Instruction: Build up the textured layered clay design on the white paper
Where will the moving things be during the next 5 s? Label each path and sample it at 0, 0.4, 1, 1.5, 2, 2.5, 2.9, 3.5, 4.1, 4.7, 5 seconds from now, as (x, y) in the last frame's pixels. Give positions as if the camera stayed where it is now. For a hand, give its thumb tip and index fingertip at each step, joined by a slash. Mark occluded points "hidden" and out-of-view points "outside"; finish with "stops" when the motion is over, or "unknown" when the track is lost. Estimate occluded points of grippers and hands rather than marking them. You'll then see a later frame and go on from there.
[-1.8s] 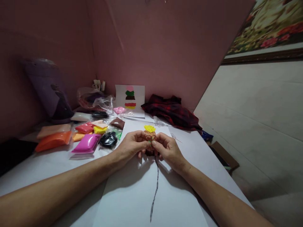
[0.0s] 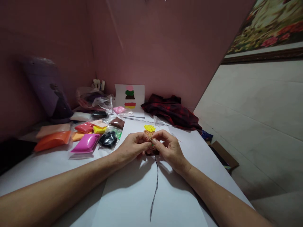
right hand: (152, 139)/(153, 140) (152, 139)/(153, 141) (152, 140)/(153, 142) (151, 141)/(152, 143) (150, 142)/(152, 144) (149, 143)/(150, 145) stops

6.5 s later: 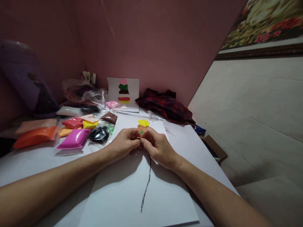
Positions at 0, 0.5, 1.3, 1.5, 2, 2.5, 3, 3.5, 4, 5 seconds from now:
small piece of peach clay: (141, 139) (140, 139) (144, 135) (144, 134) (145, 134) (144, 133) stops
left hand: (143, 143)/(141, 142) (144, 142)/(142, 141) (146, 139)/(142, 139) (148, 138)/(143, 139) (147, 137)/(142, 138) (147, 134)/(141, 139) (145, 131)/(142, 137) (145, 131)/(141, 136) stops
right hand: (143, 140)/(143, 142) (142, 139)/(141, 141) (145, 131)/(146, 137) (144, 132)/(147, 137) (149, 127)/(147, 136) (145, 131)/(147, 138) (145, 132)/(147, 137) (144, 133)/(147, 138) (146, 130)/(147, 136) (145, 131)/(148, 136)

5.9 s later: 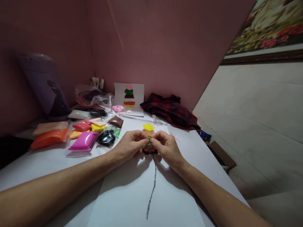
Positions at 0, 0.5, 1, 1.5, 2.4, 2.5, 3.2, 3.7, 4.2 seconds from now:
left hand: (152, 140)/(148, 143) (153, 141)/(148, 144) (152, 141)/(148, 144) (151, 139)/(148, 140) (148, 135)/(146, 138) stops
right hand: (150, 139)/(152, 142) (151, 136)/(152, 140) (150, 137)/(151, 140) (151, 135)/(152, 139) (151, 136)/(152, 139) (151, 136)/(152, 139) (151, 135)/(153, 140) (151, 135)/(152, 140) (153, 133)/(152, 139)

